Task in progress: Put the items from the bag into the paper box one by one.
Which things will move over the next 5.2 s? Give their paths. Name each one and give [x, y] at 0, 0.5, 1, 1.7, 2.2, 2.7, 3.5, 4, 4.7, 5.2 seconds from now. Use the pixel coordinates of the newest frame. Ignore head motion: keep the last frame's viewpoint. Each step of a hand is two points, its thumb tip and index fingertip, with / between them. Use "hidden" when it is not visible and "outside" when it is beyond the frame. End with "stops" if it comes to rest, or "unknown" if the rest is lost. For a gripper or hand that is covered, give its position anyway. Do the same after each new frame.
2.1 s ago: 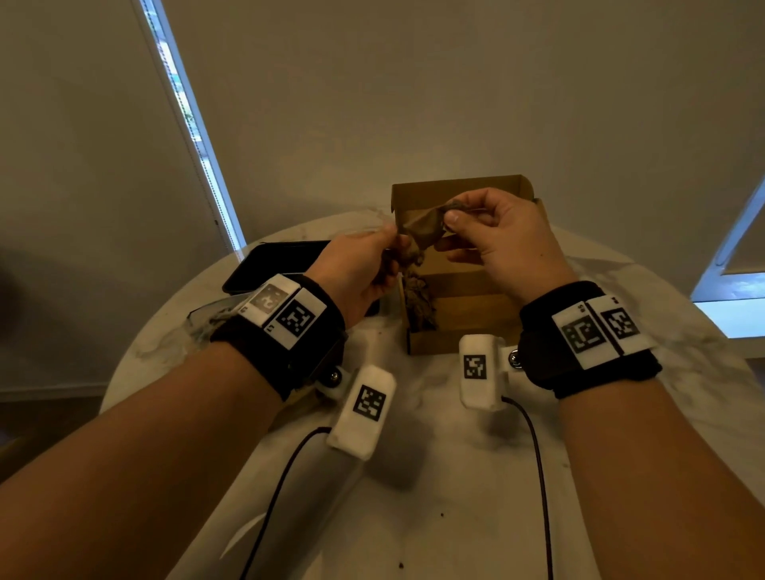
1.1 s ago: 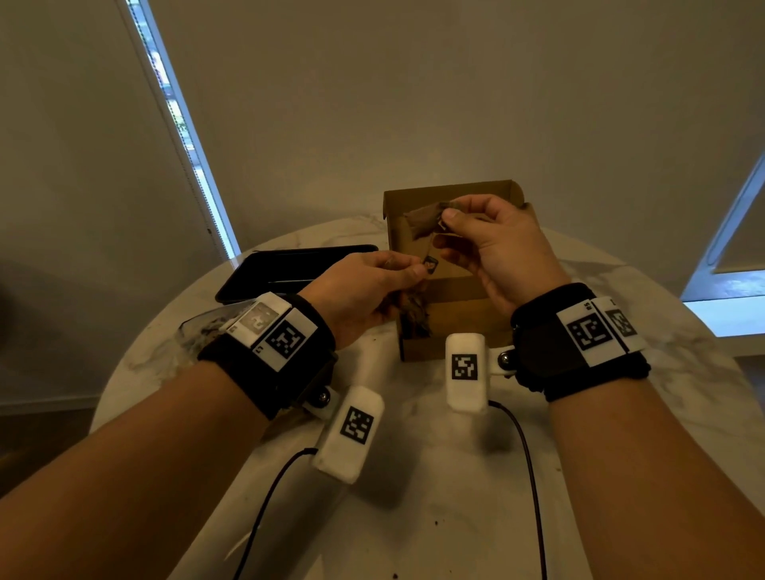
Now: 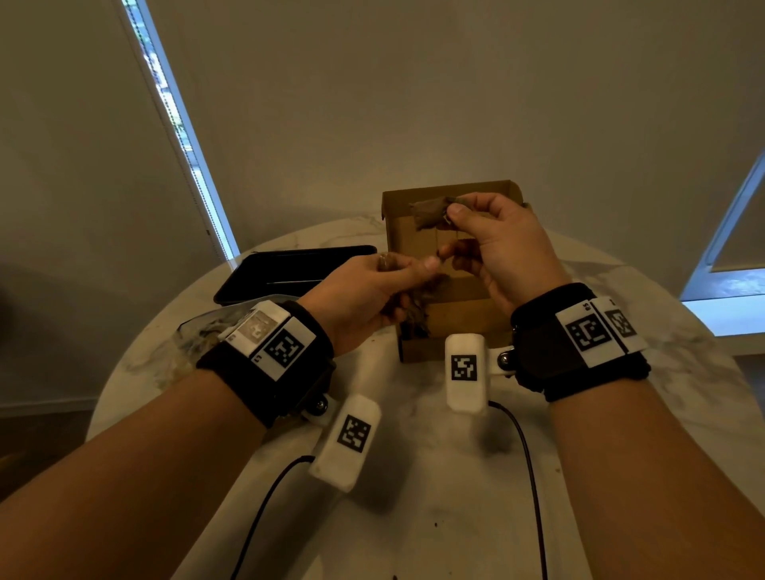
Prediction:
brown tea bag with string and tag: [430, 213] [456, 210] [445, 248] [438, 249] [438, 241] [433, 257] [425, 239] [446, 248] [434, 267] [418, 263]
brown tea bag with string and tag: [409, 279] [396, 286] [377, 238] [374, 237] [366, 238] [358, 239] hidden hidden hidden hidden
left hand: [433, 261]/[430, 273] [416, 255]/[421, 272] [381, 207]/[392, 226] [375, 206]/[378, 224] [399, 233]/[391, 240] [387, 222]/[397, 237] [372, 213]/[384, 229] [373, 219]/[372, 234] [422, 257]/[428, 273] [407, 249]/[412, 263]
right hand: [453, 207]/[451, 202] [478, 205]/[478, 200] [458, 225]/[459, 230] [439, 256]/[436, 247] [450, 232]/[425, 232] [428, 240]/[414, 251] [410, 240]/[414, 240] [444, 229]/[426, 242] [420, 238]/[413, 231] [416, 227]/[405, 242]

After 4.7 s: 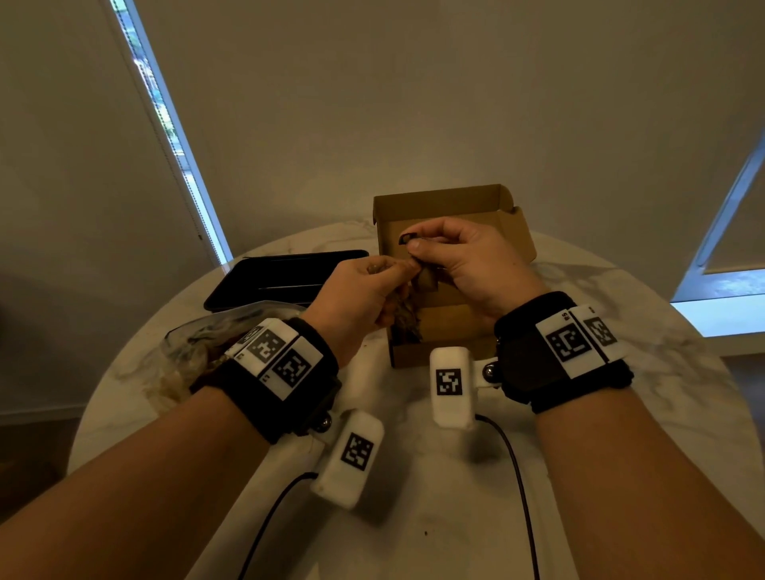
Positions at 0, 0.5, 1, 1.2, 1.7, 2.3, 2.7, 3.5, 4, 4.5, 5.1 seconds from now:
brown tea bag with string and tag: [423, 273] [407, 269] [406, 281] [418, 280] [421, 307] [417, 314] stops
brown tea bag with string and tag: hidden hidden hidden hidden hidden [369, 291] [372, 310] [393, 260] [391, 275] [399, 289] [376, 273]
left hand: [412, 263]/[418, 278] [397, 255]/[402, 269] [396, 266]/[397, 283] [389, 295]/[386, 316] [397, 326]/[387, 342] [341, 243]/[386, 283] [347, 251]/[380, 271] [389, 270]/[396, 280] [381, 267]/[385, 263] [393, 275]/[401, 270] [372, 266]/[368, 266]
right hand: [409, 244]/[402, 236] [405, 233]/[395, 248] [404, 267]/[412, 260] [415, 269]/[421, 261] [414, 308]/[424, 304] [368, 260]/[370, 273] [397, 259]/[400, 257] [407, 253]/[390, 254] [393, 268]/[395, 276] [419, 252]/[414, 257] [416, 244]/[413, 254]

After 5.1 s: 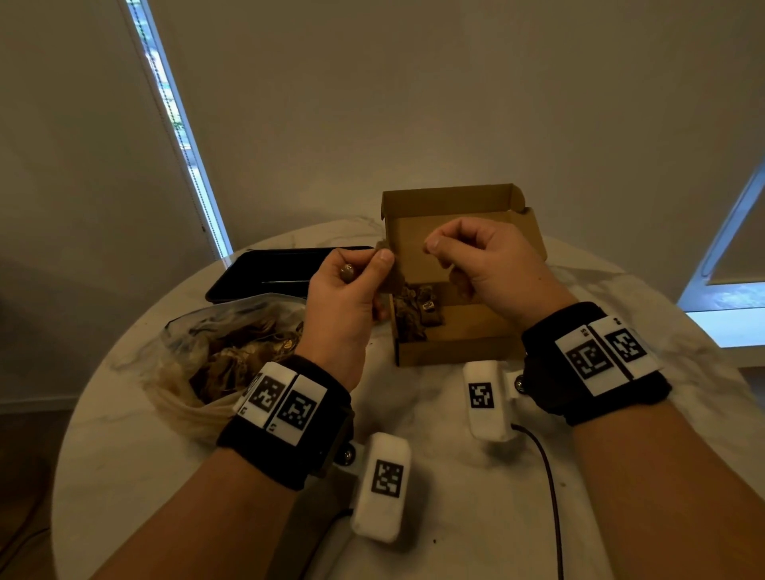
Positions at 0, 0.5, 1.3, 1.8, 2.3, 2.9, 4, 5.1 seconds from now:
brown tea bag with string and tag: [387, 268] [444, 286] [390, 280] [428, 269] [398, 277] [429, 287] [423, 302] [433, 306]
left hand: [384, 259]/[379, 261] [439, 280]/[439, 268] [385, 263]/[379, 259] [425, 272]/[420, 253] [392, 267]/[390, 263] [408, 285]/[408, 282] [409, 311]/[401, 301] [405, 322]/[401, 298]
right hand: [431, 239]/[427, 249] [431, 249]/[424, 256] [429, 237]/[425, 228] [437, 258]/[431, 257] [420, 268]/[414, 266] [432, 279]/[435, 275] [422, 312]/[435, 304] [435, 290]/[437, 292]

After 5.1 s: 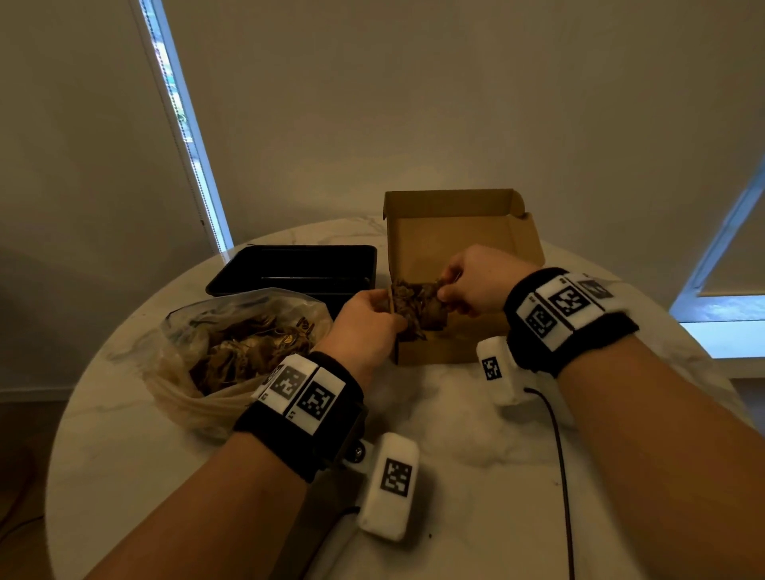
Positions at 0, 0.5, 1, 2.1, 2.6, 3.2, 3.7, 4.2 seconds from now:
brown tea bag with string and tag: hidden hidden hidden hidden hidden [254, 301] [262, 192] [332, 176]
brown tea bag with string and tag: hidden hidden hidden hidden hidden hidden [273, 240] [334, 226]
dark brown tea bag: hidden hidden hidden hidden hidden hidden [287, 286] [334, 278]
left hand: [405, 321]/[401, 298] [407, 328]/[418, 310] [406, 327]/[415, 308] [226, 273]/[240, 268] [197, 322]/[214, 309] [197, 323]/[211, 309] [212, 268]/[212, 283] [291, 220]/[370, 262]
right hand: [436, 291]/[437, 292] [425, 325]/[448, 320] [423, 310]/[433, 300] [272, 333]/[277, 321] [283, 351]/[273, 348] [275, 297]/[271, 297] [286, 201]/[285, 196] [354, 187]/[355, 185]

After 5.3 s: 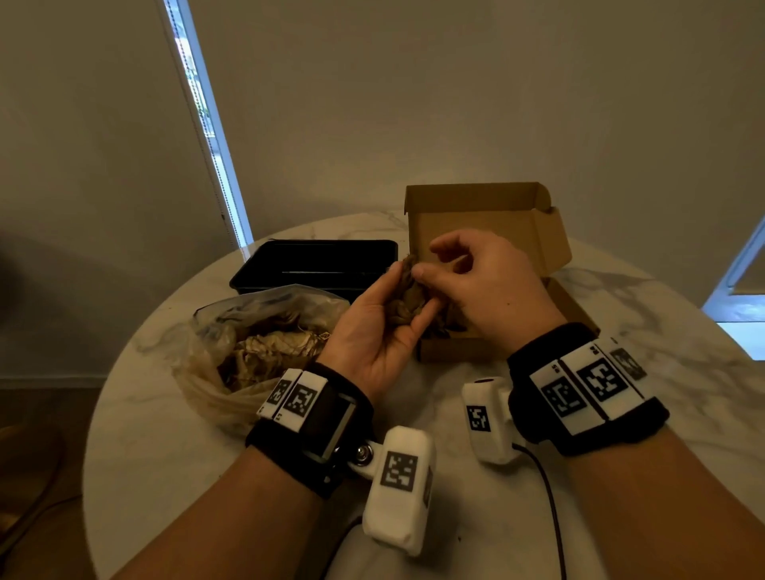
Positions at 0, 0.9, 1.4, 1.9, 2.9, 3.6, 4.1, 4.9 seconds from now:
brown tea bag with string and tag: [410, 280] [482, 233] [503, 228] [464, 251] [413, 261] [420, 274] [425, 291] [401, 278]
brown tea bag with string and tag: [403, 309] [381, 293] [368, 294] [395, 309] [399, 311] [401, 314] [412, 327] [392, 314]
dark brown tea bag: [400, 316] [377, 305] [366, 306] [392, 318] hidden hidden hidden hidden
left hand: [403, 267]/[427, 263] [377, 264]/[390, 265] [362, 259]/[371, 261] [405, 273]/[408, 254] [403, 254]/[424, 257] [410, 261]/[419, 255] [426, 275]/[432, 273] [399, 271]/[397, 263]
right hand: [417, 259]/[425, 247] [496, 199]/[500, 198] [528, 194]/[534, 195] [466, 222]/[471, 225] [426, 265]/[418, 262] [445, 255]/[440, 261] [430, 250]/[426, 259] [424, 255]/[428, 268]

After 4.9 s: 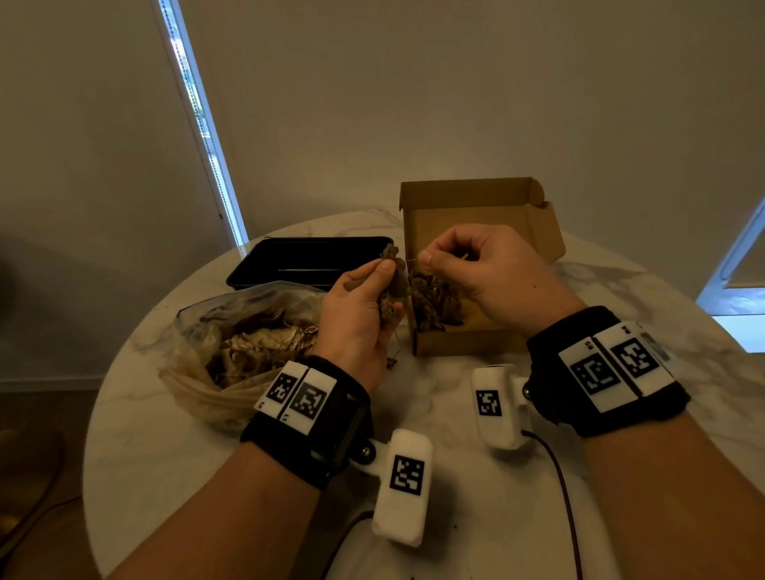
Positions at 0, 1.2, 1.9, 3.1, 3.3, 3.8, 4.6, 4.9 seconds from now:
brown tea bag with string and tag: [396, 273] [401, 275] [424, 269] [448, 298] [442, 298] [444, 299] stops
brown tea bag with string and tag: [387, 309] [393, 311] [407, 313] [402, 321] [402, 319] [388, 311] [433, 240] [452, 231]
left hand: [393, 266]/[391, 259] [398, 266]/[398, 262] [415, 260]/[423, 252] [403, 289]/[412, 280] [398, 277]/[412, 279] [369, 272]/[399, 275] [371, 266]/[388, 261] [367, 258]/[376, 246]
right hand: [418, 249]/[422, 263] [423, 249]/[414, 249] [453, 250]/[434, 251] [442, 301]/[451, 301] [450, 302]/[451, 306] [378, 297]/[401, 303] [442, 223]/[446, 221] [464, 212]/[462, 210]

